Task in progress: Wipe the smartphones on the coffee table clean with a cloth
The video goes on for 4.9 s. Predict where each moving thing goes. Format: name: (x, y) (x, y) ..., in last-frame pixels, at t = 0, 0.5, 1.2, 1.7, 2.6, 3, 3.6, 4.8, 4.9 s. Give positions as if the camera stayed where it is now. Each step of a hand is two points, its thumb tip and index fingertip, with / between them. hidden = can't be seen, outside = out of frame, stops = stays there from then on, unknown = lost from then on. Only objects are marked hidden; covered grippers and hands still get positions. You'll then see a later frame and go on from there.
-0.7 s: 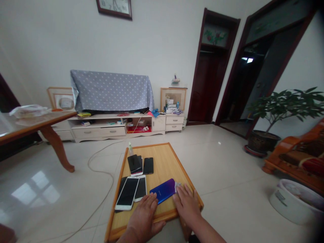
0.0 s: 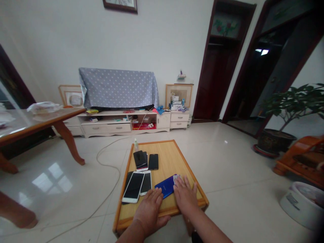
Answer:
blue-purple smartphone: (167, 186) (167, 187) (171, 188) (174, 186) (173, 184) stops
small white cleaning cloth: (176, 178) (173, 178) (171, 188) (176, 184) (160, 183) (162, 185) (172, 185) (179, 179) (179, 179)
left hand: (168, 221)/(165, 196) (169, 222)/(166, 196) (169, 219)/(167, 198) (172, 219)/(170, 196) (173, 216)/(168, 193) (172, 216)/(168, 193) (171, 217)/(167, 195) (168, 196)/(160, 184) (168, 197)/(160, 184)
right hand: (175, 188)/(174, 181) (171, 187)/(169, 180) (174, 197)/(169, 189) (178, 193)/(172, 187) (162, 187)/(157, 184) (164, 189)/(160, 186) (174, 193)/(169, 188) (179, 187)/(176, 183) (179, 187)/(176, 183)

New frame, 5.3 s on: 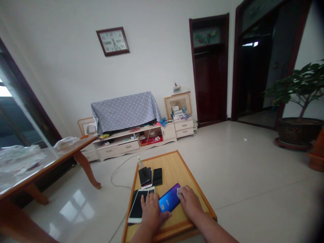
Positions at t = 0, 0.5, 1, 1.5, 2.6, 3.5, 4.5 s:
small white cleaning cloth: (179, 192) (182, 188) (182, 190) (172, 194) (168, 195) (174, 188) (165, 197)
left hand: (168, 213)/(159, 199) (166, 213)/(162, 201) (163, 208)/(162, 209) (162, 208)/(162, 210) (162, 210)/(162, 212) stops
right hand: (182, 195)/(179, 196) (181, 185)/(179, 185) (181, 184)/(180, 186) (172, 193)/(170, 195) (169, 194)/(167, 198) (174, 187)/(174, 192) (167, 195)/(166, 200)

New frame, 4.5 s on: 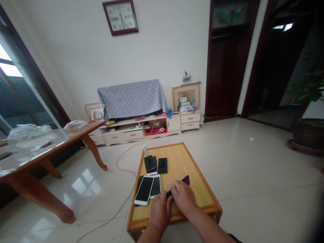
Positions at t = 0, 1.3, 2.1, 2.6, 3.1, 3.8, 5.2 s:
blue-purple smartphone: (176, 188) (177, 187) (172, 182) (171, 187) (171, 185) (176, 185) (172, 189)
small white cleaning cloth: (173, 186) (189, 179) (180, 173) (172, 179) (175, 175) (179, 173) (180, 179)
left hand: (169, 198)/(169, 200) (171, 195)/(169, 196) (171, 191)/(169, 192) (169, 191)/(172, 189) (169, 191)/(171, 190) (172, 192)/(174, 191) (162, 185)/(164, 184)
right hand: (174, 185)/(174, 189) (190, 175)/(189, 182) (183, 170)/(179, 173) (175, 176)/(173, 178) (175, 176)/(172, 178) (181, 172)/(178, 173) (178, 179)/(176, 179)

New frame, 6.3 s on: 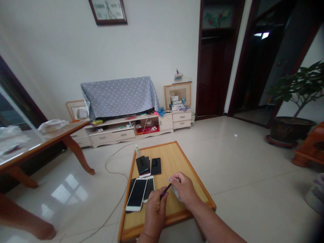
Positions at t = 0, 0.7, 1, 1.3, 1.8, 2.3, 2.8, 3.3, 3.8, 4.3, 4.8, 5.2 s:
blue-purple smartphone: (166, 190) (166, 190) (167, 186) (160, 183) (164, 184) (166, 187) (165, 186) (164, 184) (164, 185) (164, 187) (167, 190) (166, 187)
small white cleaning cloth: (175, 189) (174, 191) (181, 180) (176, 187) (175, 180) (179, 177) (175, 179) (179, 178) (167, 179) (173, 179) (167, 181) (171, 178)
left hand: (166, 196)/(167, 189) (166, 193)/(167, 190) (163, 191)/(163, 189) (155, 187)/(154, 182) (159, 189)/(159, 184) (161, 189)/(162, 185) (160, 189)/(161, 185) (159, 187)/(158, 183) (159, 188)/(160, 184) (159, 188)/(160, 185) (165, 190)/(166, 186) (161, 188)/(161, 184)
right hand: (171, 179)/(172, 181) (173, 177)/(172, 180) (181, 171)/(179, 173) (176, 180)/(173, 180) (176, 178)/(173, 177) (178, 175)/(175, 175) (174, 178)/(172, 178) (182, 172)/(180, 171) (172, 183)/(167, 183) (174, 180)/(173, 181) (172, 181)/(169, 181) (175, 180)/(173, 180)

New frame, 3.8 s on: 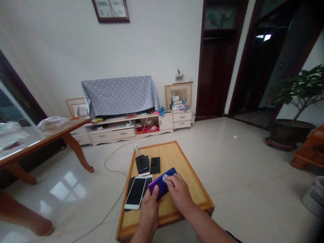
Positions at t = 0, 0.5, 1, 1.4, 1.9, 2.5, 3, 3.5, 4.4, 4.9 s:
blue-purple smartphone: (163, 184) (163, 186) (166, 189) (165, 186) (162, 184) (167, 185) (165, 185) (168, 186) (175, 193) (175, 194)
small white cleaning cloth: (166, 178) (172, 178) (166, 180) (170, 177) (177, 178) (182, 178) (178, 175) (180, 175) (184, 181) (183, 181)
right hand: (170, 183)/(166, 182) (173, 179)/(172, 180) (171, 180)/(168, 180) (174, 179)/(172, 179) (177, 170)/(177, 173) (180, 171)/(180, 174) (178, 174)/(180, 178) (180, 174)/(180, 175) (185, 179)/(186, 184) (185, 179)/(183, 182)

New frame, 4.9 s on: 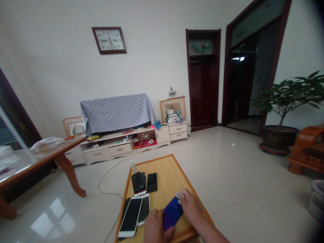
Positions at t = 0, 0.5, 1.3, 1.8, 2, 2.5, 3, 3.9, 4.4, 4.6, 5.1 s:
blue-purple smartphone: (172, 213) (171, 214) (178, 213) (178, 213) (178, 213) (170, 218) (170, 216) (164, 220) (164, 220) (163, 220) (161, 220)
small white cleaning cloth: (180, 197) (174, 199) (166, 203) (165, 208) (168, 206) (177, 206) (176, 207) (169, 209) (162, 215) (156, 219) (163, 207)
left hand: (171, 229)/(165, 213) (171, 231)/(166, 214) (164, 202)/(170, 206) unknown
right hand: (181, 195)/(180, 199) (176, 199)/(175, 202) (168, 202)/(165, 205) (171, 208)/(166, 210) (170, 209)/(166, 212) (179, 209)/(175, 208) (177, 210)/(174, 211) (168, 220)/(166, 211) (162, 226)/(161, 216) (160, 226)/(157, 218) (162, 215)/(161, 207)

